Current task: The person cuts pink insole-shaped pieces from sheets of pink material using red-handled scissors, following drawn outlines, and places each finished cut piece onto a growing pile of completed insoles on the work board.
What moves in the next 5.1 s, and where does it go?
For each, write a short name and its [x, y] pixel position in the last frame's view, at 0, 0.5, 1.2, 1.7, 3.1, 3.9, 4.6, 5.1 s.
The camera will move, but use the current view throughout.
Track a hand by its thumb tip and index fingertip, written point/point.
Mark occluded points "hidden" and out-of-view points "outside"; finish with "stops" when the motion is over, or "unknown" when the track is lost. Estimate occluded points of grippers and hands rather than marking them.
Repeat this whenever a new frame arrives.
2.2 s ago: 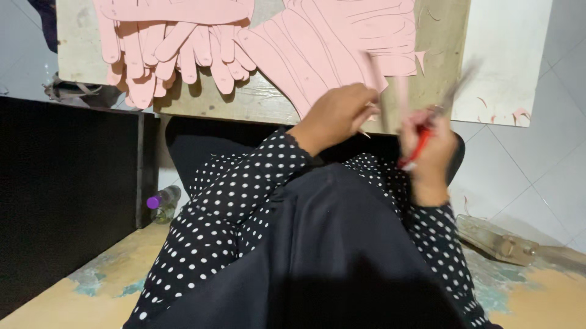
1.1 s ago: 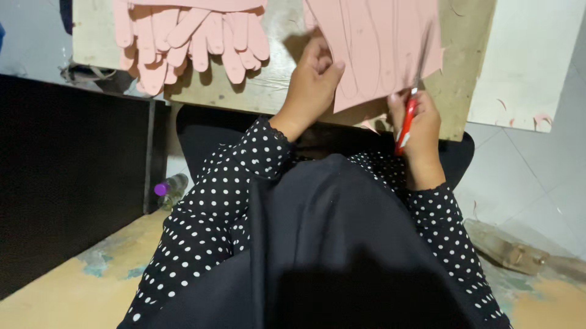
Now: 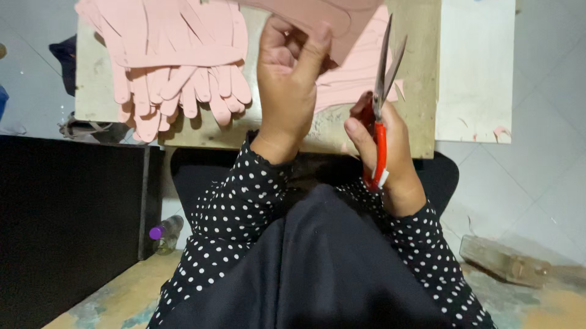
red-handled scissors: [379, 114] [375, 119] [360, 120] [360, 123] [358, 120] [336, 127] [345, 127] [348, 127]
pink sheet with drawn outlines: [325, 18] [373, 39] [352, 39] [390, 38] [403, 45] [391, 70] [401, 71] [402, 67]
left hand: [326, 33]/[319, 32] [352, 64]/[339, 62] [333, 50]/[333, 42] [343, 61]/[340, 41] [336, 58]/[337, 55] [326, 55]/[316, 75] [332, 63]/[323, 79] [332, 64]/[325, 77]
right hand: [345, 120]/[353, 108] [348, 126]/[351, 122] [340, 117]/[339, 128] [342, 132]/[333, 132] [343, 131]/[338, 139] [326, 138]/[315, 141] [333, 138]/[321, 140] [334, 134]/[329, 144]

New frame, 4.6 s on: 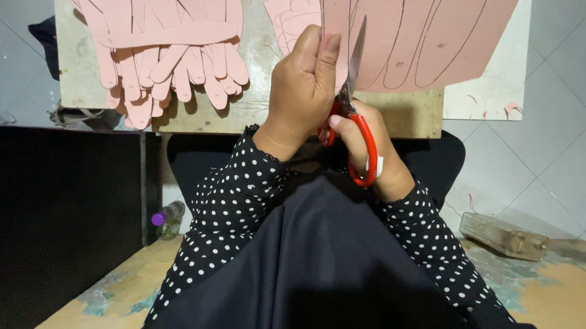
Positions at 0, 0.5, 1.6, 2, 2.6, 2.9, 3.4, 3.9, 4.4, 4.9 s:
red-handled scissors: [349, 108] [351, 108] [340, 107] [351, 110] [336, 108] [330, 112] [347, 113] [350, 130] [351, 125] [349, 147]
pink sheet with drawn outlines: [412, 44] [413, 40] [385, 44] [392, 44] [373, 47] [361, 51] [394, 48] stops
left hand: [335, 37]/[325, 55] [335, 38]/[327, 53] [326, 35]/[317, 54] [333, 41]/[327, 58] [308, 24]/[308, 29] [317, 26]/[306, 39] [327, 39]/[327, 61] [331, 40]/[338, 60] [320, 30]/[322, 38] [319, 34]/[324, 31]
right hand: [336, 120]/[324, 122] [337, 115]/[332, 126] [330, 117]/[319, 121] [338, 115]/[325, 117] [326, 118]/[323, 123] [324, 123]/[314, 127] [330, 113]/[325, 108] [327, 113]/[322, 105] [325, 120]/[323, 115] [324, 116]/[325, 114]

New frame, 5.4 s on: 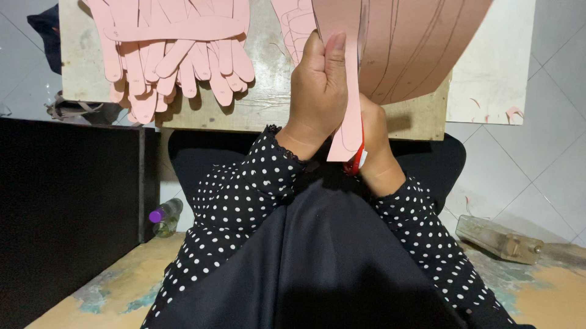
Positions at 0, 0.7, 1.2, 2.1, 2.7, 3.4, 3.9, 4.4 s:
red-handled scissors: [358, 155] [358, 115] [360, 109] [366, 104] [361, 109] [368, 106] [371, 96] [369, 85]
pink sheet with drawn outlines: [407, 48] [414, 48] [426, 46] [432, 41] [424, 42] [417, 54] [414, 52] [411, 46]
pink insole-shaped piece: [349, 82] [347, 87] [349, 90] [353, 88] [347, 96] [346, 103] [347, 103] [340, 104]
left hand: [342, 43]/[342, 51] [334, 36]/[336, 30] [341, 40]/[346, 39] [346, 45]/[351, 40] [342, 38]/[340, 38] [349, 43]/[348, 43] stops
right hand: [335, 109]/[335, 110] [333, 110]/[333, 113] [333, 107]/[337, 104] [346, 96]/[341, 97] [340, 105]/[333, 105] [348, 104]/[340, 103] [351, 98]/[345, 106] [351, 89]/[344, 100]

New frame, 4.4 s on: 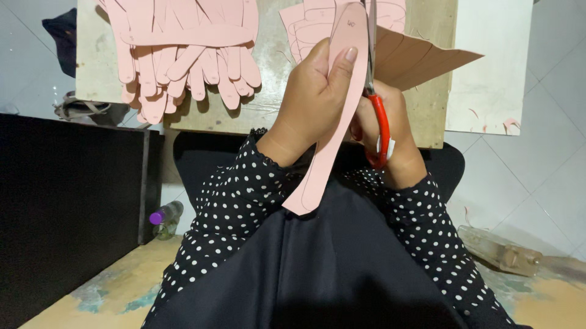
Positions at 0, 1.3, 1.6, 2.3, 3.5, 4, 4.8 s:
red-handled scissors: [372, 93] [414, 60] [402, 71] [358, 102] [353, 107] [356, 107] [359, 104]
pink sheet with drawn outlines: [412, 57] [390, 48] stops
pink insole-shaped piece: [343, 110] [353, 32] [342, 39] [315, 32] [315, 33] [316, 36] [330, 45]
left hand: [352, 52]/[352, 57] [357, 63]/[365, 52] [344, 60]/[349, 58] [331, 43]/[330, 39] [325, 46]/[324, 38] [326, 48]/[325, 39] [335, 64]/[336, 58]
right hand: [354, 96]/[346, 107] [376, 60]/[368, 54] [367, 74]/[365, 72] [337, 112]/[329, 88] [338, 117]/[335, 117] [341, 117]/[337, 118] [343, 115]/[331, 102]

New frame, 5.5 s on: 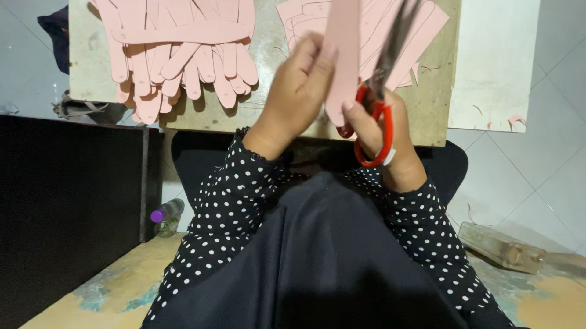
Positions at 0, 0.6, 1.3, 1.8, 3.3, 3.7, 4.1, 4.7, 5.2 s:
red-handled scissors: [377, 96] [341, 123] [340, 121] [345, 116] [343, 127] [332, 129] [346, 113] [341, 123] [358, 109]
pink insole-shaped piece: [343, 57] [313, 71] [309, 72] [312, 75] [308, 83] [302, 88] [302, 86] [301, 81] [288, 83]
left hand: [332, 52]/[339, 53] [295, 38]/[297, 18] [292, 38]/[294, 20] [296, 35]/[312, 39] [285, 42]/[296, 47] [280, 44]/[280, 32] [283, 52]/[293, 53] [284, 56]/[293, 52] [259, 46]/[265, 39]
right hand: [348, 106]/[347, 108] [322, 143]/[319, 134] [325, 144]/[329, 141] [325, 131]/[323, 118] [326, 151]/[323, 134] [314, 155]/[314, 141] [331, 135]/[323, 129] [316, 139]/[317, 139] [333, 122]/[338, 129]

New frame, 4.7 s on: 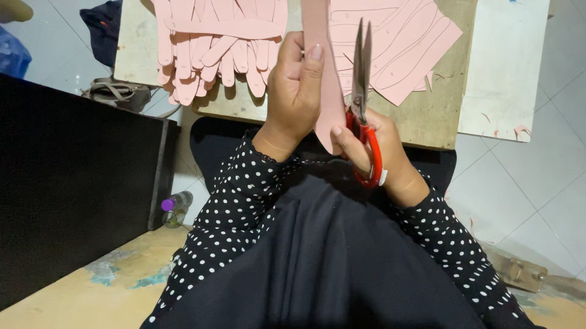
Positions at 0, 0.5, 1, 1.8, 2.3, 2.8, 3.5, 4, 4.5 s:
red-handled scissors: [360, 117] [377, 105] [481, 65] [497, 59] [376, 93] [380, 122] [359, 119] [357, 129] [362, 154]
pink insole-shaped piece: [328, 75] [316, 76] [353, 56] [399, 62] [338, 60] [366, 79] [340, 103] [339, 110] [341, 111]
left hand: [317, 49]/[324, 48] [295, 39]/[300, 34] [289, 46]/[279, 17] [303, 76]/[306, 63] [327, 32]/[331, 36] [366, 38]/[367, 34] [333, 37]/[337, 44] [334, 50]/[333, 45] [330, 50]/[332, 47]
right hand: [336, 131]/[336, 132] [353, 115]/[356, 124] [443, 67]/[442, 72] [456, 42]/[453, 57] [341, 103]/[350, 98] [347, 119]/[343, 107] [334, 127]/[328, 114] [329, 133]/[324, 128] [332, 128]/[326, 127]

